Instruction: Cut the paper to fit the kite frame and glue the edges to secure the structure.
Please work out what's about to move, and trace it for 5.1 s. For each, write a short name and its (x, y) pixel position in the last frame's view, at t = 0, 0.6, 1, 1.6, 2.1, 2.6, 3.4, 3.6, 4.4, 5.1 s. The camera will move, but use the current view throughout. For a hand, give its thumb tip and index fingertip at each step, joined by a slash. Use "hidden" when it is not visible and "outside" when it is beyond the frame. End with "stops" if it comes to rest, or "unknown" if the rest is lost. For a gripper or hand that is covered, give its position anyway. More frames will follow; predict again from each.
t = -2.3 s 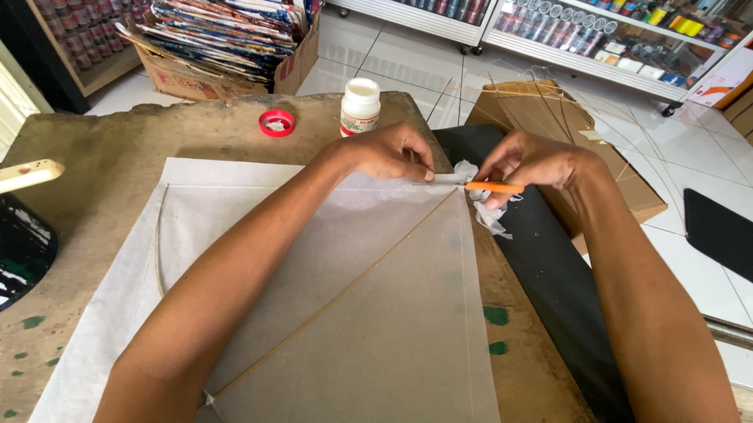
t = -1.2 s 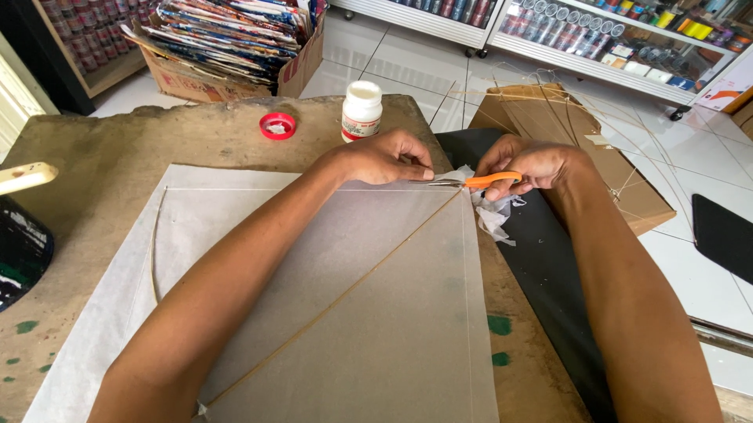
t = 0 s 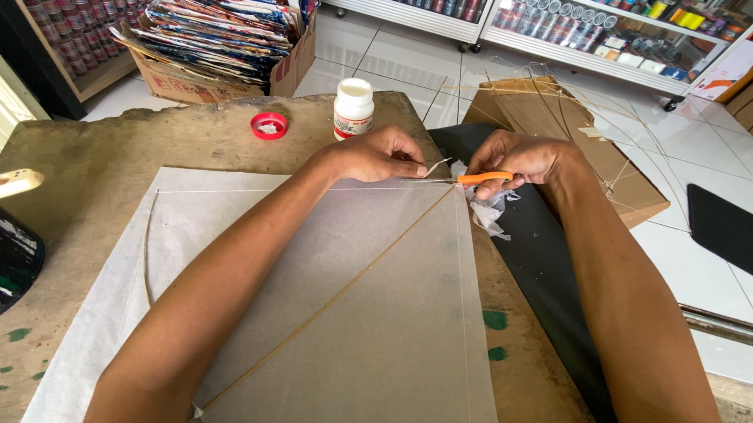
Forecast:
orange-handled scissors: (468, 179) (468, 176) (467, 178) (465, 177) (462, 178) (459, 179) (458, 182) (458, 182) (449, 180) (445, 176)
right hand: (480, 201)/(463, 184) (480, 198)/(464, 183) (481, 200)/(462, 183) (479, 201)/(460, 183) (478, 201)/(459, 183) (472, 205)/(455, 186) (469, 205)/(453, 188) (470, 204)/(454, 186) (465, 203)/(442, 183) (467, 193)/(440, 174)

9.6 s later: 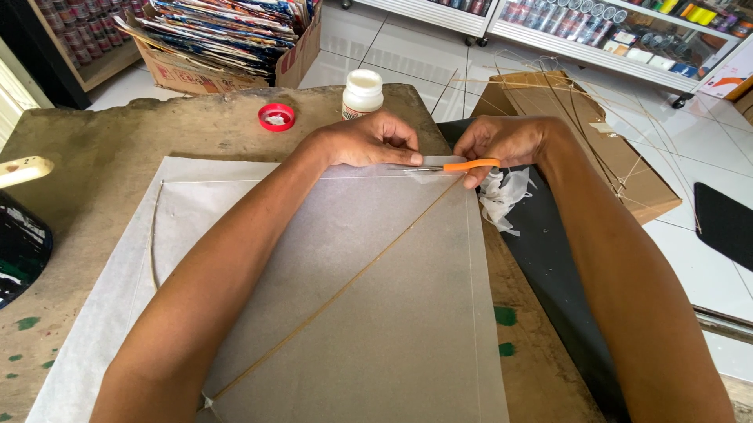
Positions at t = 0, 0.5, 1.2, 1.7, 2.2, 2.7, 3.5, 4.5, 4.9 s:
orange-handled scissors: (454, 167) (455, 169) (452, 168) (450, 168) (449, 170) (449, 170) (441, 170) (439, 170) (431, 171)
right hand: (472, 186)/(448, 171) (470, 191)/(451, 177) (468, 189)/(447, 173) (467, 191)/(444, 173) (465, 192)/(441, 173) (464, 190)/(438, 172) (458, 191)/(432, 174) (455, 190)/(431, 174) (449, 186)/(432, 173)

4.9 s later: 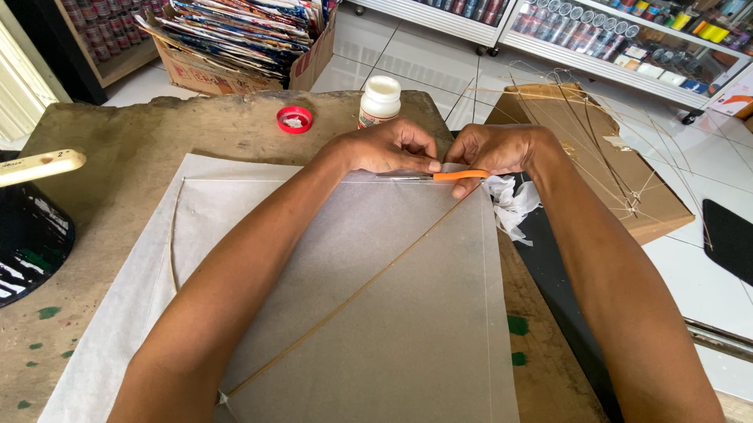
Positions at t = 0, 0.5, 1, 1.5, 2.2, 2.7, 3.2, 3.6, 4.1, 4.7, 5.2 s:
white kite paper with bamboo frame: (338, 304) (338, 304) (339, 304) (343, 301) (347, 301) (353, 301) stops
left hand: (440, 172)/(436, 171) (439, 171)/(438, 171) (439, 170)/(439, 170) (446, 125)/(425, 168) (400, 137)/(386, 168) (382, 168)/(374, 180) (385, 174)/(388, 171) (390, 175)/(392, 171) stops
right hand: (460, 192)/(443, 178) (457, 195)/(442, 180) (451, 195)/(437, 180) (450, 205)/(432, 186) (455, 212)/(432, 190) (457, 211)/(433, 188) (461, 210)/(438, 187) (459, 205)/(438, 186) (452, 203)/(431, 187) stops

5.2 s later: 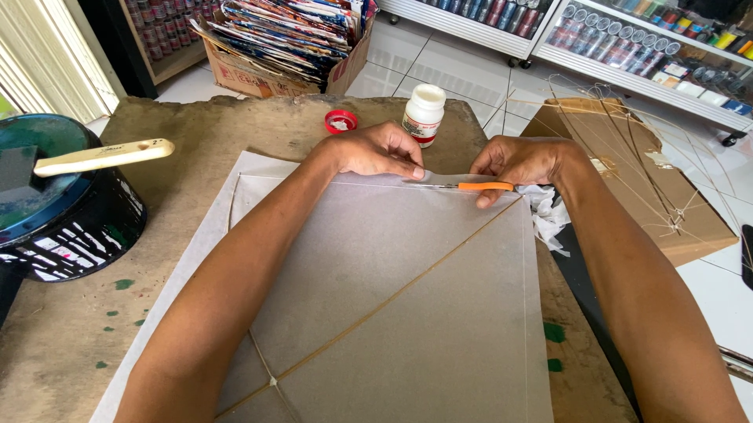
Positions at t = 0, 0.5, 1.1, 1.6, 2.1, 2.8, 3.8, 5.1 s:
orange-handled scissors: (467, 186) (466, 187) (462, 187) (461, 186) (458, 185) (454, 185) (444, 184) (440, 184)
left hand: (423, 177)/(427, 173) (422, 176)/(427, 173) (424, 178)/(427, 173) (424, 178)/(428, 173) (426, 177)/(428, 173) (427, 178)/(429, 173) (427, 178)/(430, 173) (415, 176)/(391, 177)
right hand: (481, 208)/(463, 192) (478, 209)/(460, 194) (476, 206)/(459, 191) (475, 206)/(458, 191) (471, 206)/(455, 192) (468, 206)/(450, 191) (460, 202)/(445, 190) (456, 202)/(446, 191)

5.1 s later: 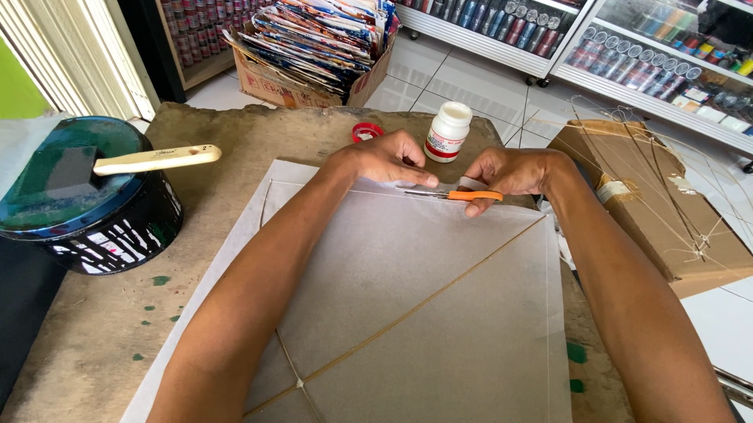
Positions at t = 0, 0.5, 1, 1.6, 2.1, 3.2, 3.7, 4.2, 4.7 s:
orange-handled scissors: (456, 195) (449, 196) (444, 196) (439, 195) (436, 197) (426, 193) (420, 194) (421, 193) (474, 206)
left hand: (432, 186)/(409, 186) (431, 186)/(410, 185) (432, 186)/(409, 185) (433, 186)/(410, 185) (433, 187)/(411, 186) (434, 186)/(412, 187) (434, 185)/(413, 187) (434, 168)/(409, 181) (418, 173)/(396, 183)
right hand: (472, 214)/(461, 202) (465, 212)/(453, 201) (456, 216)/(448, 203) (453, 215)/(447, 202) (450, 217)/(444, 204) (440, 212)/(430, 200) (432, 215)/(429, 202) (431, 217)/(427, 201) (478, 235)/(467, 203)

